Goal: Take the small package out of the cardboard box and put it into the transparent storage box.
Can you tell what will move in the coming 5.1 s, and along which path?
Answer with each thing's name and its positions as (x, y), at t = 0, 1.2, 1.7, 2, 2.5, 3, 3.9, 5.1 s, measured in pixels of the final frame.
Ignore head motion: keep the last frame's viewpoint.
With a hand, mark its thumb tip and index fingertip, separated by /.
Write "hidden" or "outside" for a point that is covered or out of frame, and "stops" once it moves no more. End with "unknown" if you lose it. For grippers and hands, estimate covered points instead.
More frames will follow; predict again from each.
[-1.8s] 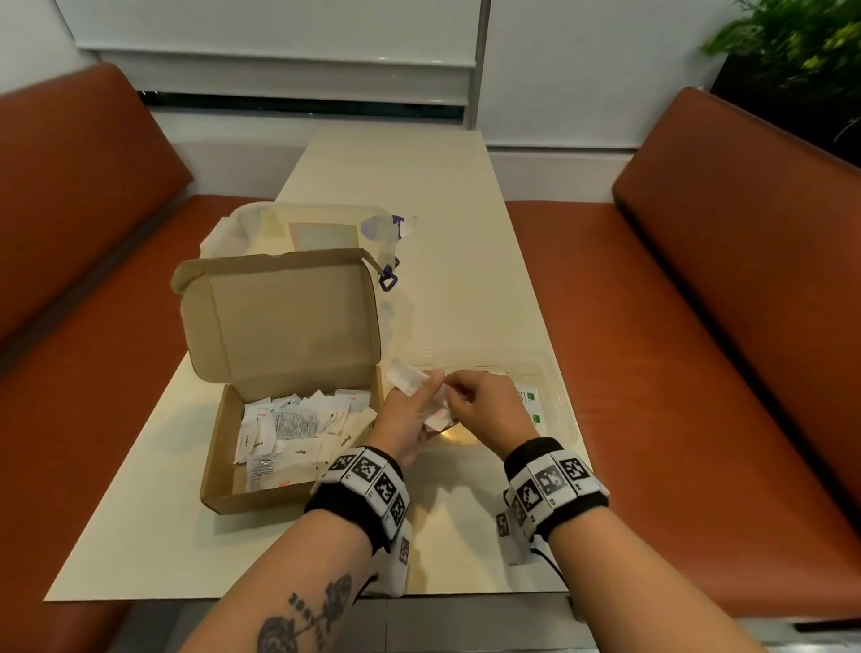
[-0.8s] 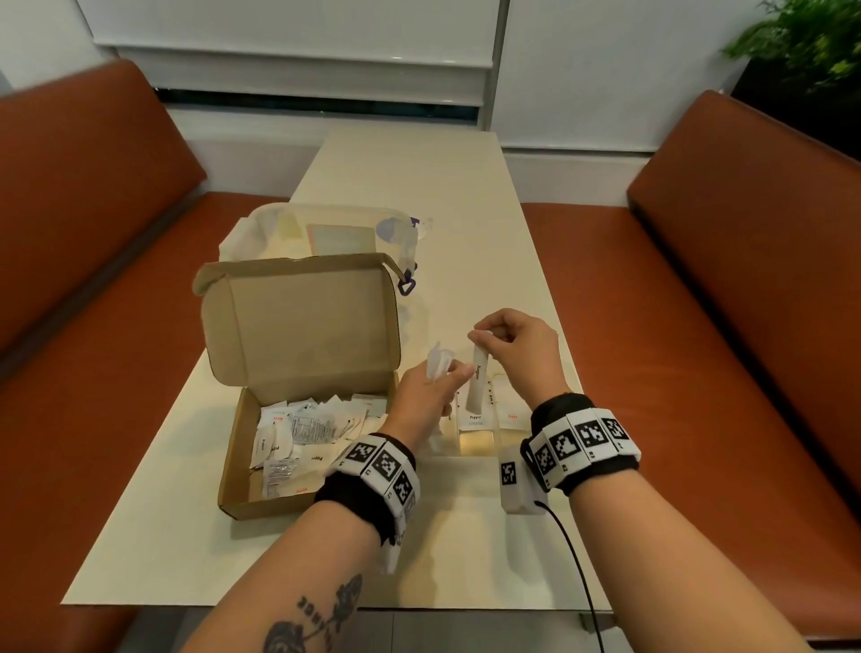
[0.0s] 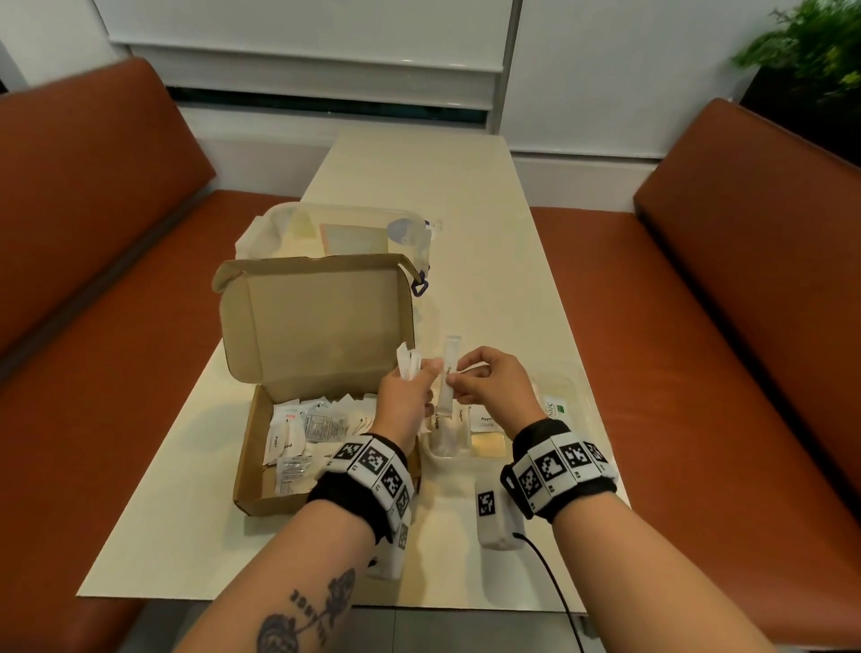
bunch of white packets: (409, 362) (414, 395) (418, 392) (416, 375) (425, 379) (421, 366) (432, 359) (395, 364)
long white stick packet: hidden hidden (448, 373) (471, 360) (462, 364) (468, 362) (465, 368) (449, 374)
left hand: (437, 360)/(440, 369) (403, 360)/(432, 361) (415, 363)/(440, 367) (444, 355)/(434, 385) (467, 383)/(466, 377) (443, 353)/(448, 356) (455, 360)/(451, 369) (422, 354)/(428, 358)
right hand: (449, 379)/(459, 371) (430, 378)/(437, 384) (461, 356)/(464, 354) (487, 330)/(497, 339) (483, 346)/(493, 351) (480, 362)/(490, 359) (471, 363)/(475, 355) (473, 378)/(484, 376)

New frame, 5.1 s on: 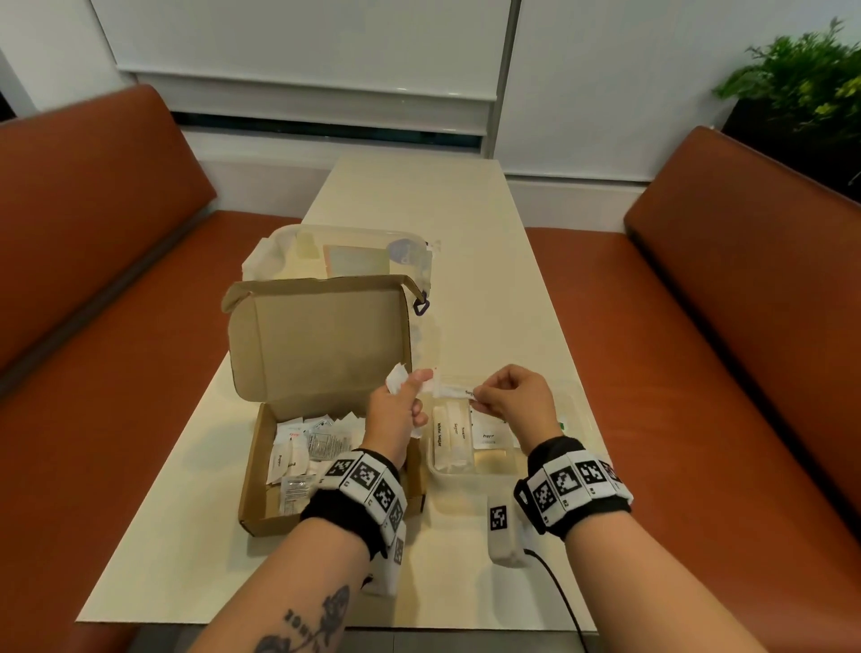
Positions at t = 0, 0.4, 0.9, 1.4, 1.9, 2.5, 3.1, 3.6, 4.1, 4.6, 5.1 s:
bunch of white packets: (400, 382) (402, 381) (407, 376) (406, 377) (414, 382) (433, 389) (446, 384) (478, 400) (450, 405) (447, 412) (448, 412)
long white stick packet: (452, 392) (476, 395) hidden hidden hidden hidden hidden hidden hidden hidden hidden
small white sachet: hidden hidden hidden hidden hidden (470, 389) (504, 375) (513, 399) (524, 416) stops
left hand: (426, 372)/(432, 376) (428, 371)/(430, 379) (433, 373)/(440, 374) (433, 373)/(439, 375) (441, 380)/(447, 379) (453, 386)/(465, 378) (473, 383)/(470, 389) (496, 401)/(490, 407) (468, 391)/(487, 399) (460, 399)/(481, 405) (461, 397)/(482, 408)
right hand: (475, 395)/(486, 393) (495, 398)/(511, 400) (454, 426)/(457, 420) (441, 432)/(445, 422) (440, 432)/(445, 406) (477, 389)/(480, 373) (515, 374)/(513, 375) (508, 390)/(509, 365) (532, 419)/(537, 419) (525, 433)/(528, 427) (525, 436)/(537, 432)

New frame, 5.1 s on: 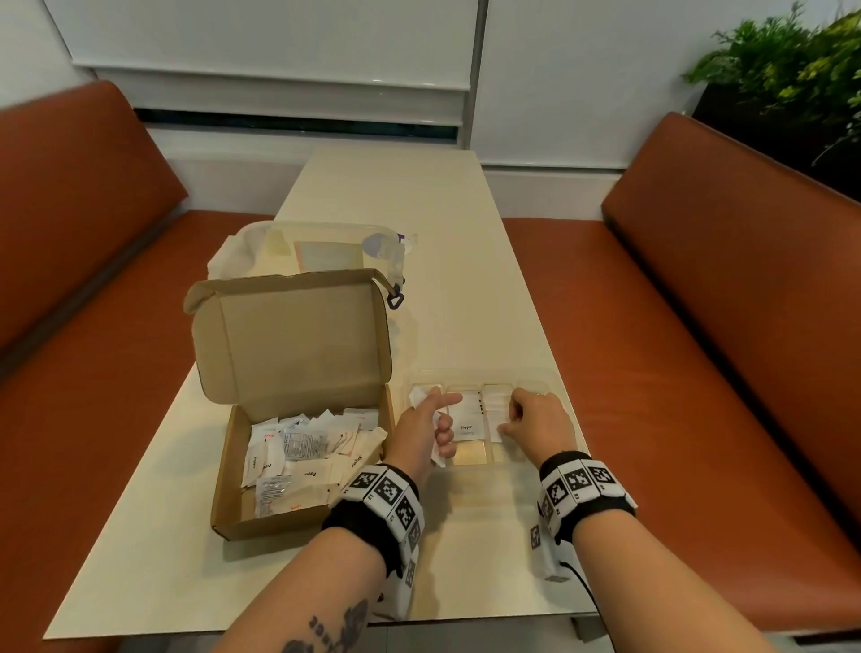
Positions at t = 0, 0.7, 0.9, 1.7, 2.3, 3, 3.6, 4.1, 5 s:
bunch of white packets: (424, 405) (451, 439) (450, 421) (435, 402) (429, 407) (436, 431) (451, 425) stops
small white sachet: hidden (465, 415) (478, 403) (475, 380) (499, 399) (497, 412) hidden hidden hidden
left hand: (437, 390)/(458, 399) (450, 374)/(482, 404) (445, 379)/(473, 396) (468, 391)/(465, 392) (453, 385)/(458, 390) (443, 383)/(459, 388) (438, 372)/(471, 381) (452, 369)/(466, 363) (466, 389)/(464, 395)
right hand: (503, 425)/(514, 421) (463, 396)/(467, 397) (479, 384)/(483, 385) (486, 369)/(489, 369) (501, 386)/(504, 392) (503, 426)/(511, 421) (441, 408)/(446, 400) (451, 414)/(465, 411) (473, 388)/(486, 396)

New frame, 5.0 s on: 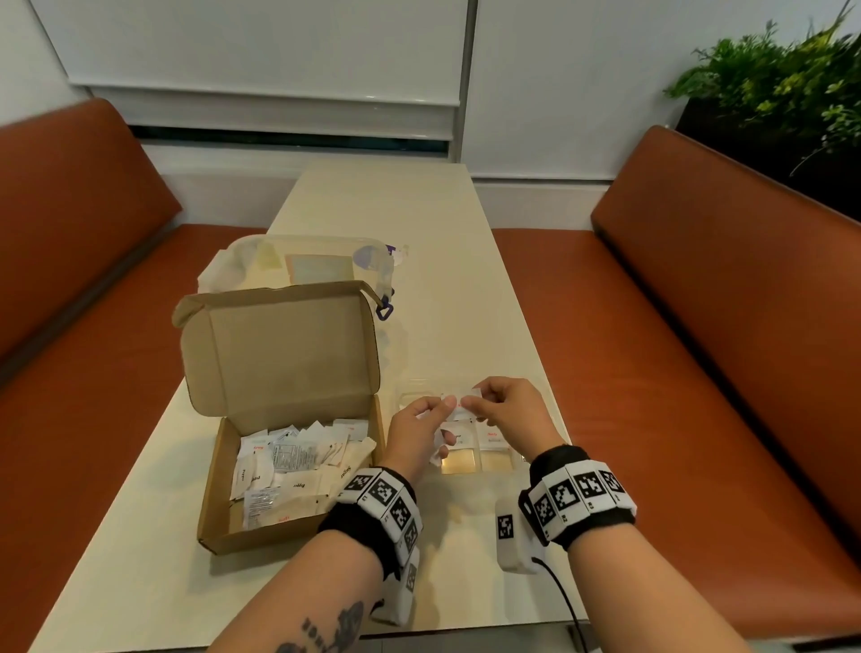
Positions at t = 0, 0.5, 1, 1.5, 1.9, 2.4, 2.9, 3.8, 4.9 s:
bunch of white packets: (439, 440) (432, 444) (432, 445) (432, 441) (438, 439) (437, 434) (434, 409) (435, 405) (437, 421)
small white sachet: (464, 408) (489, 414) (489, 420) (487, 420) hidden hidden hidden hidden hidden
small white sachet: hidden hidden hidden hidden hidden hidden (455, 411) (464, 413) (487, 419)
left hand: (454, 398)/(452, 404) (431, 394)/(450, 405) (428, 396)/(449, 408) (426, 393)/(452, 412) (422, 385)/(451, 403) (435, 387)/(447, 403) (451, 395)/(440, 412) (455, 405)/(453, 405) (434, 397)/(451, 406)
right hand: (460, 397)/(473, 405) (501, 432)/(507, 434) (493, 426)/(502, 430) (494, 434)/(503, 427) (436, 423)/(445, 427) (441, 431)/(450, 435) (450, 408)/(466, 417) (464, 405)/(473, 414) (501, 438)/(505, 431)

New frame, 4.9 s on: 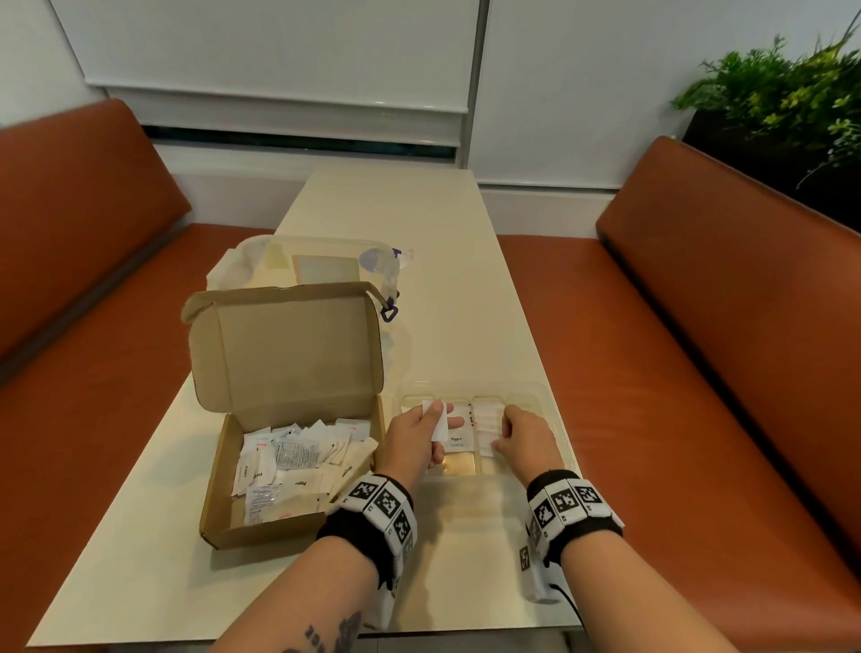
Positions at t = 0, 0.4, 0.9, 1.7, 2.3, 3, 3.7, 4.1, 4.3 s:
small white sachet: hidden (441, 416) (454, 399) (469, 408) (488, 420) (487, 419) (486, 425) stops
left hand: (436, 399)/(453, 408) (426, 392)/(453, 395) (446, 401)/(452, 404) (461, 409)/(459, 407) (501, 474)/(488, 470) (493, 477)/(485, 472) (421, 402)/(418, 399) (265, 409)/(268, 407) (256, 416)/(257, 417)
right hand: (502, 442)/(506, 435) (491, 425)/(503, 429) (467, 389)/(466, 386) (472, 403)/(475, 403) (495, 442)/(501, 443) (490, 446)/(494, 443) (432, 381)/(444, 390) (288, 510)/(299, 466) (287, 513)/(292, 462)

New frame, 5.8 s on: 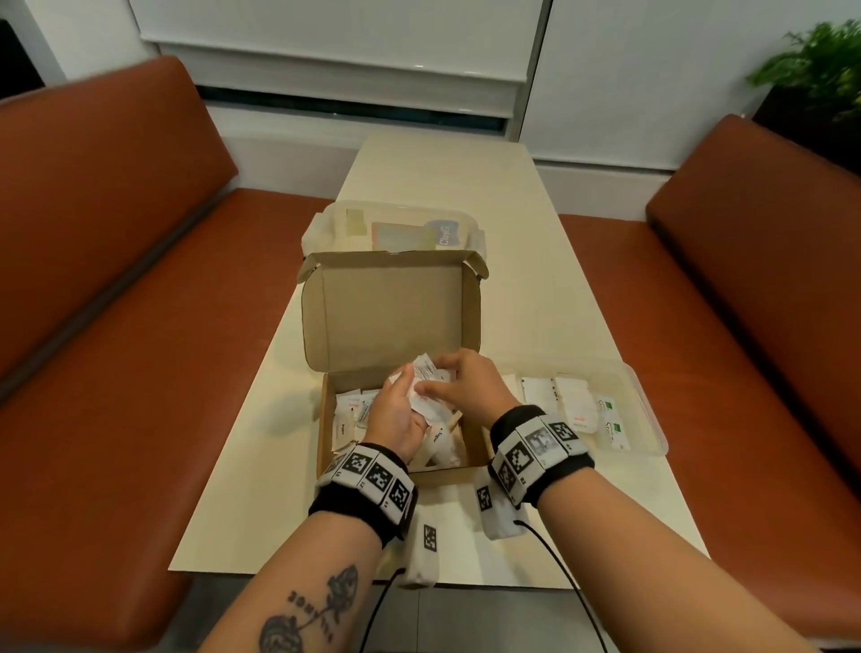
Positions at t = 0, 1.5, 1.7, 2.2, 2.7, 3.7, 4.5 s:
handful of white sachets: (426, 390) (449, 382) (456, 384) (477, 389) (502, 398) stops
white pepper sachet: hidden (465, 372) (475, 375) (533, 372) (540, 397) (535, 400) (545, 376)
left hand: (412, 366)/(420, 365) (438, 366)/(445, 351) (460, 368)/(457, 357) (477, 377)/(474, 366) (502, 386)/(500, 376) stops
right hand: (415, 382)/(423, 362) (484, 368)/(483, 358) (484, 369)/(486, 358) (553, 367)/(546, 358) (551, 402)/(548, 404) (538, 392)/(539, 386) (550, 376)/(559, 372)

